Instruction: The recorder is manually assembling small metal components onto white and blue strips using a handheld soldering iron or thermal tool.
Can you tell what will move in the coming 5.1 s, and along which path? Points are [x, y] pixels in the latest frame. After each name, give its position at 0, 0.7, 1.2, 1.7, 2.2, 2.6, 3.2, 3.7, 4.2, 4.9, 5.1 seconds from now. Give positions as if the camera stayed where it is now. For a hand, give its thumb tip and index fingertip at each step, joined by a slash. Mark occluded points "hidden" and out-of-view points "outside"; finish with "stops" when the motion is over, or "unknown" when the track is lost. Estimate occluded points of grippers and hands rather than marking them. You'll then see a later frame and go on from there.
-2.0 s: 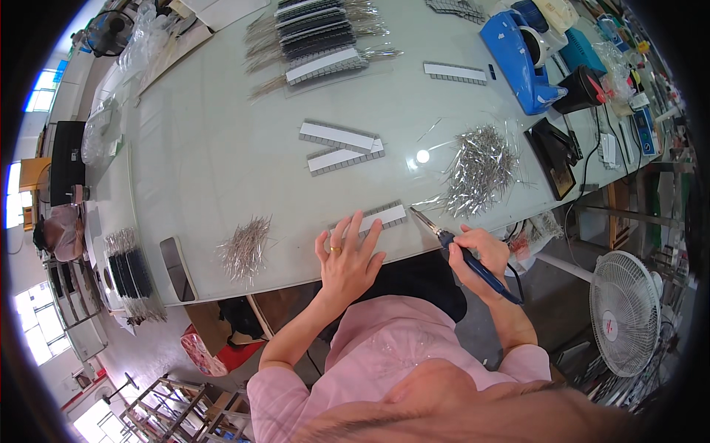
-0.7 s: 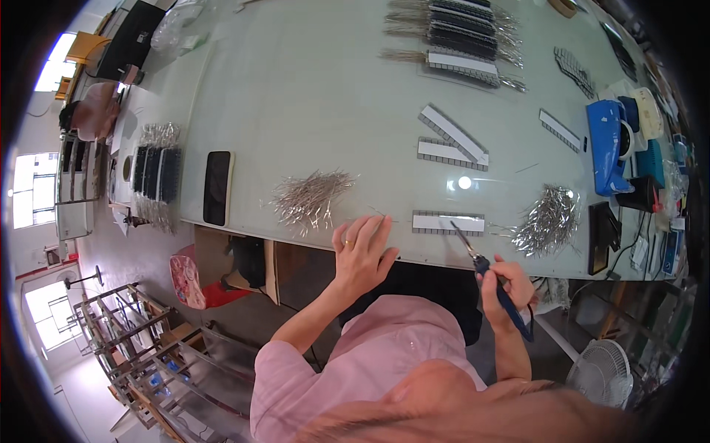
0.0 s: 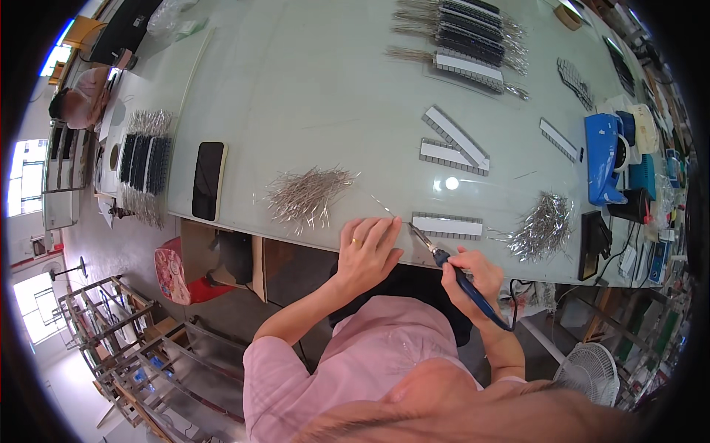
blue-handled soldering iron: [455, 271] [488, 259] [507, 248] [515, 245] [531, 252] stops
white and blue solar cell strip: [447, 226] [447, 226] [443, 230] [418, 263] [475, 67] stops
white and blue solar cell strip: [455, 136] [455, 136] [455, 136] [455, 136] [455, 136] [455, 136] [459, 140] [453, 135] [451, 132] [456, 186] [450, 214]
white and blue solar cell strip: [454, 157] [454, 157] [454, 157] [454, 157] [454, 157] [454, 157] [454, 157] [454, 157] [454, 157] [468, 169] [464, 177]
right hand: [448, 263]/[455, 260] [480, 255]/[487, 248] [500, 246]/[516, 242] [510, 246]/[527, 241] [530, 247]/[543, 243] stops

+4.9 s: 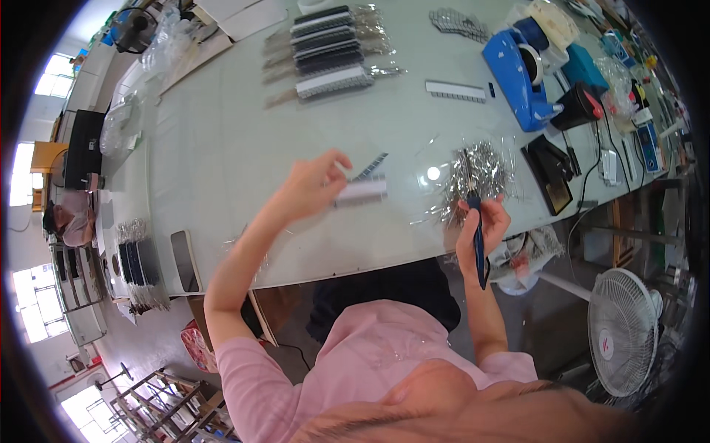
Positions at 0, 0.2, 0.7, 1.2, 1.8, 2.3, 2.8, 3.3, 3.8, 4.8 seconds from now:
blue-handled soldering iron: [476, 214] [473, 216] [473, 216] [474, 215] [468, 242] [458, 269] [455, 267] [456, 260] [442, 262] [381, 266]
white and blue solar cell strip: [355, 193] [363, 218] [362, 218] [340, 186] [368, 233] stops
left hand: [343, 182]/[347, 168] [355, 224]/[359, 205] [357, 230]/[350, 207] [331, 197]/[330, 181] [379, 271]/[376, 237] [381, 271]/[379, 236] unknown
right hand: [470, 212]/[486, 203] [467, 213]/[484, 204] [467, 214]/[484, 204] [468, 213]/[484, 203] [462, 237]/[469, 234] [453, 264]/[460, 262] [449, 263]/[456, 260] [452, 256]/[457, 253] [439, 256]/[444, 256] [377, 263]/[377, 261]

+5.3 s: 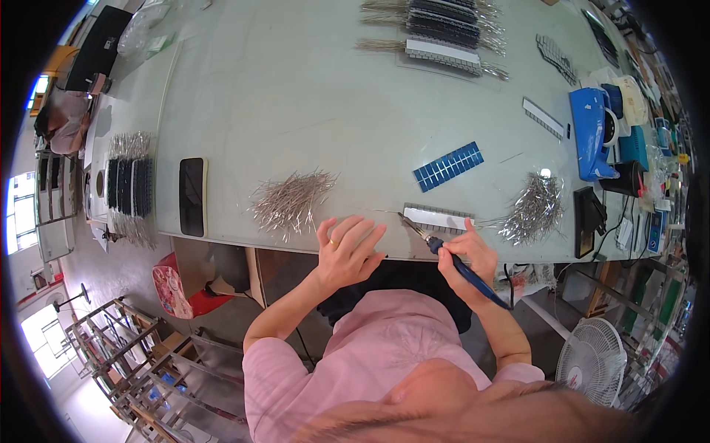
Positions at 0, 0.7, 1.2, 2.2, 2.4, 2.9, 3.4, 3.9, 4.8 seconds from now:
blue-handled soldering iron: [448, 255] [492, 232] [513, 219] [523, 242] [516, 240] [514, 244] [513, 243] [518, 239] [508, 271]
white and blue solar cell strip: [438, 218] [441, 222] [442, 223] [423, 117] [449, 49] stops
white and blue solar cell strip: [448, 166] [448, 166] [448, 166] [448, 166] [448, 166] [448, 166] [454, 165] [446, 173] [432, 211]
left hand: [381, 252]/[382, 227] [431, 255]/[439, 211] [435, 261]/[440, 215] [420, 133]/[438, 124] [427, 52]/[440, 41] [432, 64]/[445, 44] [439, 180]/[445, 143] [425, 181]/[429, 161] [423, 248]/[436, 217]
right hand: [442, 249]/[448, 250] [519, 232]/[519, 226] [510, 230]/[513, 227] [517, 241]/[531, 238] [508, 239]/[525, 237] [506, 242]/[523, 241] [505, 241]/[522, 240] [511, 236]/[527, 234] [504, 267]/[512, 264]

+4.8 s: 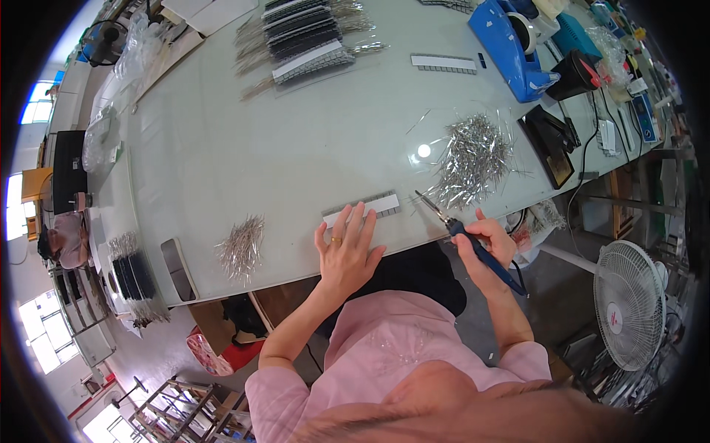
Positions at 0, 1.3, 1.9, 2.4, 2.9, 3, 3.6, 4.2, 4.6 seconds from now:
blue-handled soldering iron: [467, 238] [461, 236] [448, 241] [402, 249] [377, 247] [376, 249] [454, 203] [476, 209] [456, 240]
white and blue solar cell strip: [362, 210] [361, 211] [361, 211] [361, 211] [361, 211] [361, 211] [363, 211] [366, 209] [355, 224]
left hand: [378, 246]/[372, 213] [293, 237]/[266, 217] [322, 247]/[300, 220] [343, 252]/[323, 226] [344, 254]/[325, 225] [344, 253]/[324, 225] [389, 263]/[368, 221] [390, 256]/[368, 209] [378, 264]/[359, 224]
right hand: [462, 235]/[469, 230] [458, 229]/[462, 231] [442, 237]/[448, 236] [395, 247]/[399, 243] [370, 246]/[373, 240] [368, 247]/[372, 242] [449, 194]/[452, 191] [471, 204]/[481, 193] [450, 232]/[457, 234]

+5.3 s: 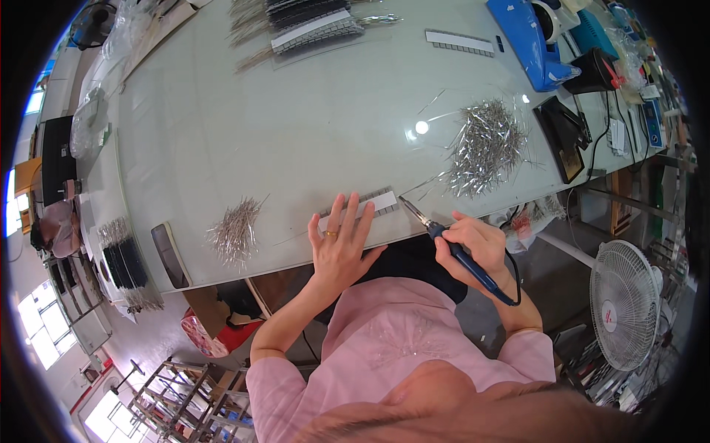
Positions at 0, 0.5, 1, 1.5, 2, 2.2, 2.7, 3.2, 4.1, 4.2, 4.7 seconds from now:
blue-handled soldering iron: [449, 241] [446, 246] [464, 235] [462, 236] [453, 242] [458, 234] [456, 241] [451, 244] [467, 237] [466, 237] [471, 232]
white and blue solar cell strip: [359, 207] [358, 206] [359, 206] [358, 209] [357, 211] [356, 208] [362, 219] [365, 217] [365, 216] [365, 216] [353, 227]
right hand: [438, 240]/[449, 238] [438, 242]/[448, 240] [458, 231]/[468, 229] [453, 233]/[464, 231] [443, 238]/[454, 236] [448, 231]/[459, 230] [448, 239]/[459, 236] [444, 241]/[453, 238] [460, 234]/[469, 231] [459, 234]/[467, 231] [462, 227]/[471, 224]

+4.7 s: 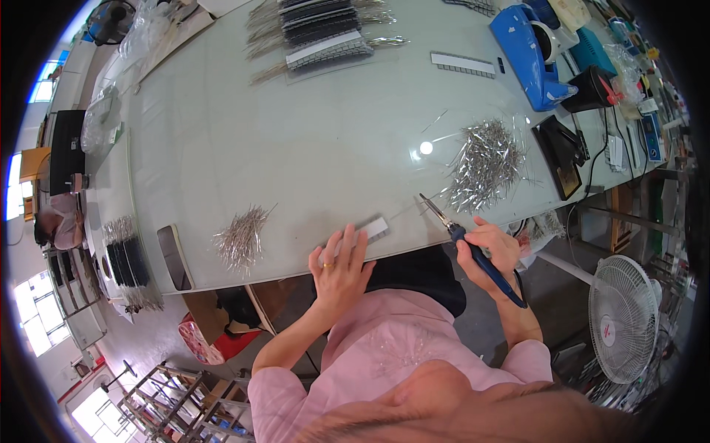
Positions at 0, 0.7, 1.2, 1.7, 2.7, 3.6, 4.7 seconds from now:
blue-handled soldering iron: [468, 244] [490, 199] [489, 200] [485, 200] [587, 183] [588, 167] [588, 167]
white and blue solar cell strip: [355, 238] [323, 65] [328, 47] [324, 48] [327, 50] [322, 53] [329, 54]
left hand: [369, 261]/[363, 233] [317, 81]/[326, 63] [338, 60]/[331, 35] [345, 63]/[323, 40] [342, 70]/[336, 42] [336, 75]/[337, 48] [312, 78]/[295, 48]
right hand: [460, 240]/[469, 236] [485, 191]/[491, 192] [483, 191]/[487, 192] [480, 194]/[485, 194] [580, 180]/[572, 192] [351, 66]/[344, 36] [358, 67]/[357, 40]

